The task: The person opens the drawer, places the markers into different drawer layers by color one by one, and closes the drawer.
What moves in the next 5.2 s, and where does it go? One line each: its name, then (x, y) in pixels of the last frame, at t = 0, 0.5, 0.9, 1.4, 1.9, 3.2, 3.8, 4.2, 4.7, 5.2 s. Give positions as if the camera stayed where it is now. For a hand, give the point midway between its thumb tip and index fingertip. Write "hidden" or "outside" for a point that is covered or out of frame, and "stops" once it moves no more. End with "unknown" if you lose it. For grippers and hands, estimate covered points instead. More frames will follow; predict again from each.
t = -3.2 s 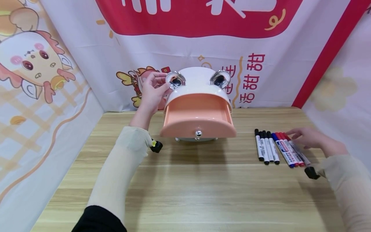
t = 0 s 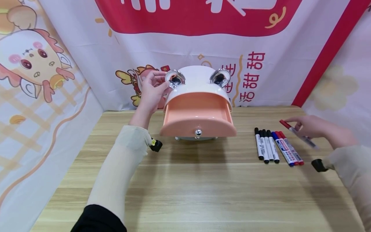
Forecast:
red-capped marker with gray barrel: (299, 135) (287, 130) (281, 126) (274, 121) (273, 113) (237, 106) (218, 104) (206, 107) (199, 110) (198, 113)
right hand: (288, 128) (273, 124) (267, 121) (260, 117) (259, 109) (223, 104) (205, 105) (194, 107) (189, 110) (187, 115)

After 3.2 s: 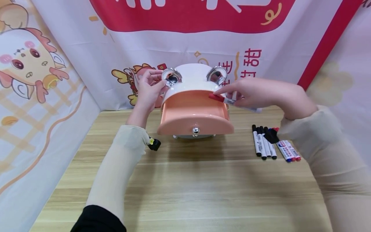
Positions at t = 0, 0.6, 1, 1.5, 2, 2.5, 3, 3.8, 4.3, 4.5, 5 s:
red-capped marker with gray barrel: (234, 103) (215, 102) (203, 105) (197, 108) (195, 112) (193, 113) (191, 113) hidden hidden hidden hidden
right hand: (220, 101) (202, 103) (191, 106) (186, 108) (184, 113) (182, 115) (180, 114) (187, 111) (194, 106) (199, 103) (213, 99)

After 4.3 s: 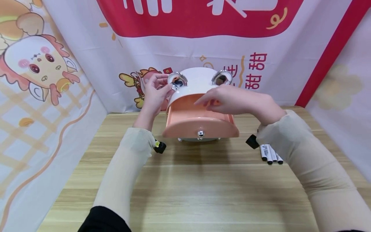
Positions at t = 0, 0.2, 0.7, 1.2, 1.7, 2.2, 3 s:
right hand: (199, 109) (203, 106) (217, 102) (238, 101) (255, 106) (264, 113) (276, 128)

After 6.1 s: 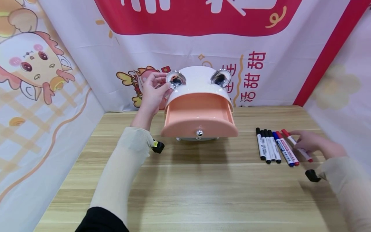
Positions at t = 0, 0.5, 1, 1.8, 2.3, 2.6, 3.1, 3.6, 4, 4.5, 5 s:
red-capped white marker: hidden hidden (298, 137) (292, 128) (287, 124) (282, 119) (274, 113) (262, 106) (244, 102) (225, 101) (213, 103)

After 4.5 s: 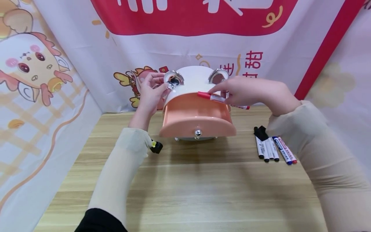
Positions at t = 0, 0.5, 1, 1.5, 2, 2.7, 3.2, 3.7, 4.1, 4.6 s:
red-capped white marker: (223, 101) (211, 102) (200, 109) (203, 115) stops
right hand: (213, 101) (203, 101) (191, 111) (192, 117) (191, 118) (195, 117) (205, 108) (218, 104) (232, 102) (244, 105)

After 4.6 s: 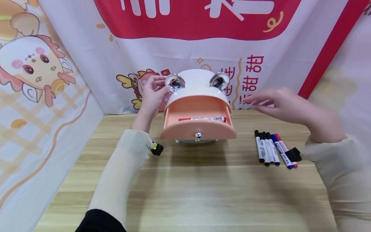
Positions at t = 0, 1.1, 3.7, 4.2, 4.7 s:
right hand: (245, 108) (262, 127) unknown

